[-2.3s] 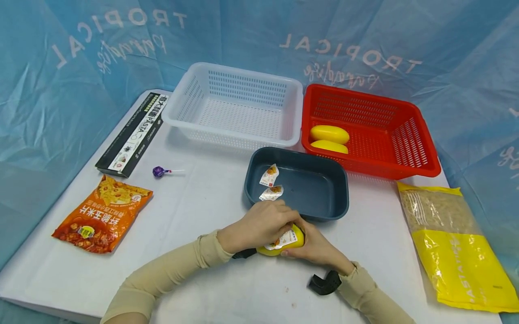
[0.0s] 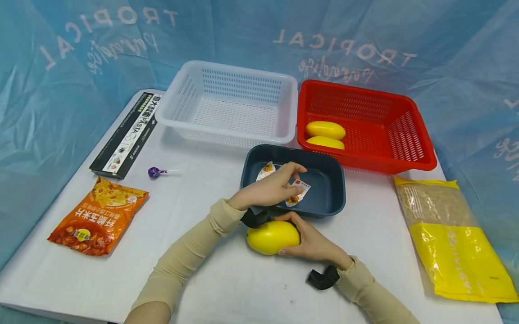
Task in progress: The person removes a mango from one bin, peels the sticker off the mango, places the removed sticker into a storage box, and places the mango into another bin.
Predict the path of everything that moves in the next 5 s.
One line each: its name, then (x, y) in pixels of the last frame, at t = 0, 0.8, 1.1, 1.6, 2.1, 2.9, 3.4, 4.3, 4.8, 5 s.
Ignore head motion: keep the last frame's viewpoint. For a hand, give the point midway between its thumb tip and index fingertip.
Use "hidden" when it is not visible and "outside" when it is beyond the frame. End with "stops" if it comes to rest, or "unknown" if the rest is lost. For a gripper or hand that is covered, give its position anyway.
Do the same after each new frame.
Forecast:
yellow mango: (273, 238) (273, 237) (272, 238) (273, 239) (274, 242) (277, 236) (280, 238) (281, 241) (282, 243) (282, 245)
white and orange sticker: (297, 193) (291, 193) (292, 194) (288, 196) (283, 199) stops
left hand: (297, 181) (296, 186) (297, 191) (289, 189) (279, 218) (278, 230) (282, 238) (280, 245) stops
right hand: (272, 234) (271, 234) (271, 233) (270, 235) (273, 235) (289, 221) (303, 196) (354, 152) (386, 150) (400, 153)

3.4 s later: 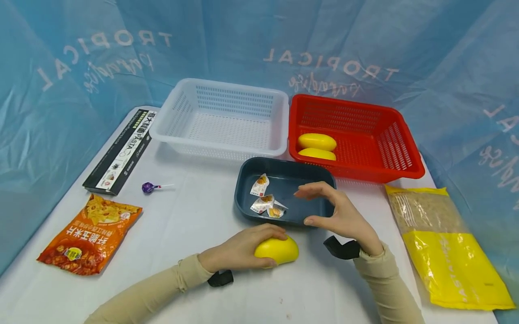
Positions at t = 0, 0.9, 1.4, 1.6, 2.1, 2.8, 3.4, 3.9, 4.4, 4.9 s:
yellow mango: (275, 249) (275, 252) (277, 254) (277, 256) (278, 259) (282, 264) (284, 259) (288, 259) (297, 246) (306, 229)
left hand: (276, 249) (275, 256) (276, 257) (277, 259) (278, 262) (280, 266) (282, 263) (287, 262) (296, 249) (305, 231)
right hand: (296, 205) (344, 161) (375, 158) (389, 161) (400, 168) (406, 170) (405, 169) stops

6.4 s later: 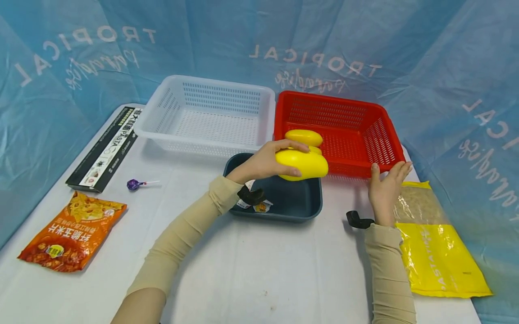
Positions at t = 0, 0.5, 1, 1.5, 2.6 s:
yellow mango: (302, 164) (310, 153) (313, 139) (312, 124) (317, 110)
left hand: (298, 162) (305, 149) (309, 134) (310, 117) (314, 100)

